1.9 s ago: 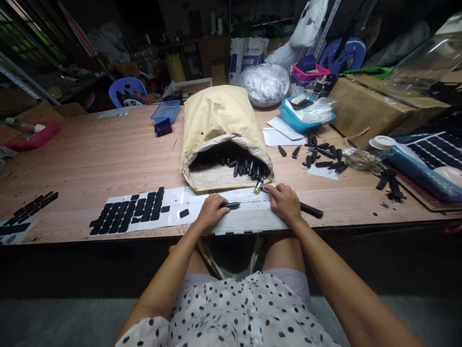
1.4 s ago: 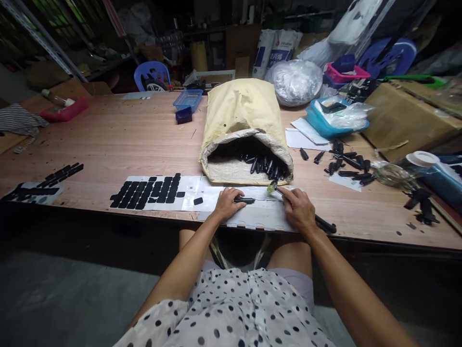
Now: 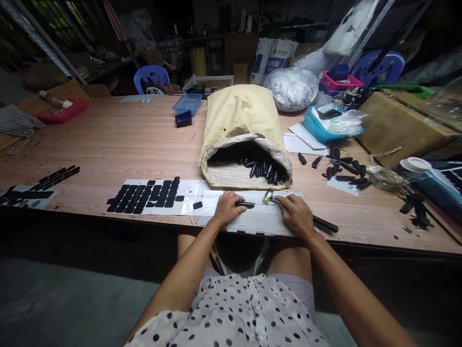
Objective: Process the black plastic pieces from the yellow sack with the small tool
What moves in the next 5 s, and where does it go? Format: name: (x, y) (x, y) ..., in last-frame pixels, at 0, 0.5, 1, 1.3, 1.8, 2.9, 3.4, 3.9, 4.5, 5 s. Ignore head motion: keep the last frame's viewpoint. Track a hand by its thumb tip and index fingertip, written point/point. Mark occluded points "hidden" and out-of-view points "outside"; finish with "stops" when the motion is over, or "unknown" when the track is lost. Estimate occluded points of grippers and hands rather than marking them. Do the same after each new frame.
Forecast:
small mallet with yellow tip and black handle: (297, 211) (294, 210) (293, 210) (294, 211) (293, 211) (277, 220) (281, 218) (303, 210) (299, 207) (298, 207)
black plastic piece: (245, 204) (261, 253) hidden hidden hidden hidden hidden hidden hidden hidden
black plastic piece: hidden hidden hidden hidden hidden (247, 204) (249, 204) (248, 204) (259, 259) hidden
left hand: (244, 207)/(245, 202) (254, 251)/(256, 248) (240, 251)/(241, 249) (262, 233)/(260, 234) (250, 174)/(247, 175) (246, 207)/(247, 203) (247, 206)/(247, 203) (246, 207)/(246, 204) (254, 259)/(256, 256) (247, 260)/(248, 256)
right hand: (281, 202)/(273, 198) (278, 202)/(272, 197) (277, 202)/(272, 198) (277, 203)/(272, 198) (277, 202)/(271, 198) (263, 209)/(253, 200) (265, 208)/(257, 200) (285, 198)/(278, 191) (282, 199)/(277, 194) (281, 198)/(277, 194)

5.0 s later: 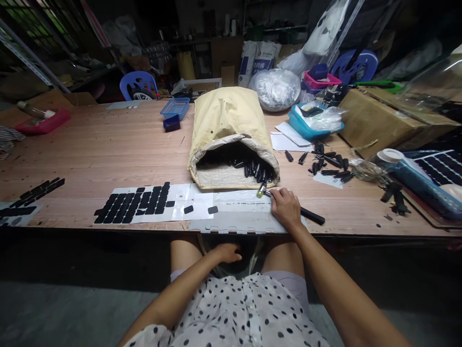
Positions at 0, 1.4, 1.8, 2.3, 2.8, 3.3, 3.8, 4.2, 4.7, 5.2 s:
small mallet with yellow tip and black handle: (289, 204) (290, 205) (272, 215) (271, 219) (289, 207) (287, 202) stops
left hand: (243, 261)/(244, 256) (236, 211)/(238, 205) (239, 210)/(239, 206) (239, 210)/(241, 206) (239, 212)/(239, 207) (241, 215)/(241, 212) (230, 255)/(232, 250) (253, 244)/(254, 243) (245, 176)/(242, 176) (235, 212)/(236, 209)
right hand: (272, 197)/(268, 193) (273, 196)/(268, 192) (259, 206)/(250, 197) (257, 212)/(247, 202) (273, 197)/(264, 190) (270, 197)/(265, 195) stops

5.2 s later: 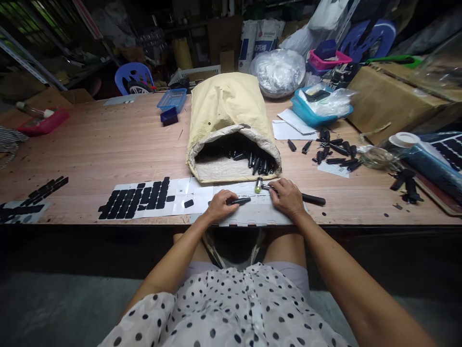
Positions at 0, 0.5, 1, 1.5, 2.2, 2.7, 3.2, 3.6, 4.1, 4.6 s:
small mallet with yellow tip and black handle: (289, 194) (290, 194) (276, 210) (276, 211) (289, 195) stops
black plastic piece: (240, 200) (242, 202) (243, 200) (243, 199) (243, 200) (250, 251) hidden hidden hidden hidden
left hand: (236, 205)/(237, 202) (239, 204)/(240, 200) (240, 203)/(241, 199) (241, 203)/(243, 199) (240, 203)/(241, 199) (246, 256)/(249, 253) (241, 253)/(242, 246) (256, 167)/(253, 169) (251, 169)/(249, 169) (235, 204)/(236, 200)
right hand: (271, 189)/(267, 187) (270, 188)/(267, 187) (256, 201)/(248, 196) (259, 202)/(250, 195) (270, 189)/(265, 187) (269, 189)/(265, 187) (268, 189)/(265, 187) (267, 190)/(264, 188) (266, 189)/(264, 188) (270, 189)/(267, 188)

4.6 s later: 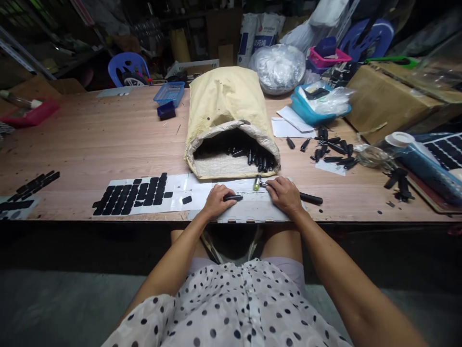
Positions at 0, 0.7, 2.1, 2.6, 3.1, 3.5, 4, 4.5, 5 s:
small mallet with yellow tip and black handle: (287, 192) (267, 206) (282, 193) (282, 193) (283, 194) (281, 194) (282, 194) (284, 193) (268, 205)
black plastic piece: hidden hidden hidden hidden hidden (239, 154) (235, 169) (238, 197) (239, 196)
left hand: (234, 201)/(235, 197) (237, 199)/(238, 195) (238, 205)/(239, 202) (233, 246)/(234, 239) (247, 255)/(250, 253) (236, 155)/(236, 152) (234, 174)/(234, 172) (237, 202)/(237, 195) (237, 199)/(238, 195)
right hand: (268, 186)/(265, 185) (250, 197)/(241, 191) (263, 186)/(260, 184) (263, 187)/(260, 185) (263, 187)/(260, 185) (262, 189)/(259, 186) (263, 188)/(260, 187) (263, 187)/(260, 185) (251, 196)/(242, 191)

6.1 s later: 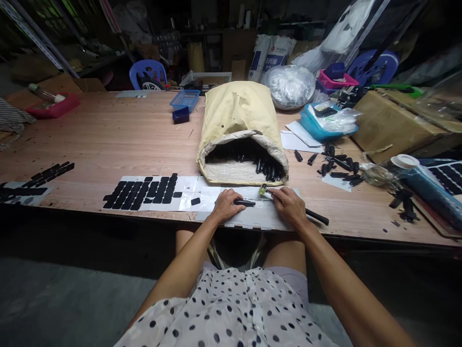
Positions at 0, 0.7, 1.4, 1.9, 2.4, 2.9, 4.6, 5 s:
small mallet with yellow tip and black handle: (292, 205) (287, 204) (284, 204) (284, 203) (287, 204) (282, 214) (285, 200) (285, 201)
black plastic piece: hidden hidden hidden (249, 169) (244, 203) (245, 203) (250, 255) hidden
left hand: (243, 207)/(243, 202) (242, 255)/(245, 251) (255, 167)/(253, 168) (254, 171)/(250, 167) (243, 207)/(245, 202) (245, 206)/(247, 202) (250, 260)/(254, 258) unknown
right hand: (272, 195)/(266, 191) (267, 195)/(264, 192) (265, 195)/(262, 192) (265, 195)/(262, 192) (268, 195)/(265, 192) (265, 201)/(257, 195) (266, 193)/(263, 191) (266, 193)/(262, 190)

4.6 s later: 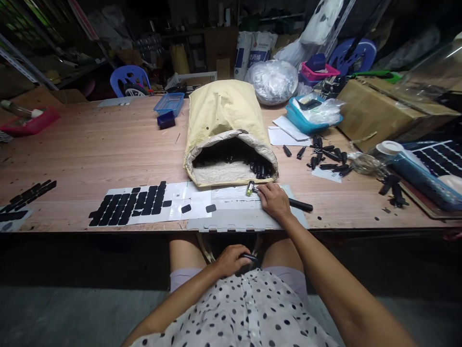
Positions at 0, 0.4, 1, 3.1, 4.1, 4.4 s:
black plastic piece: hidden hidden hidden hidden (229, 199) (238, 209)
bunch of black plastic pieces: (258, 167) (258, 167) (260, 167) (237, 171) (231, 170) (231, 170)

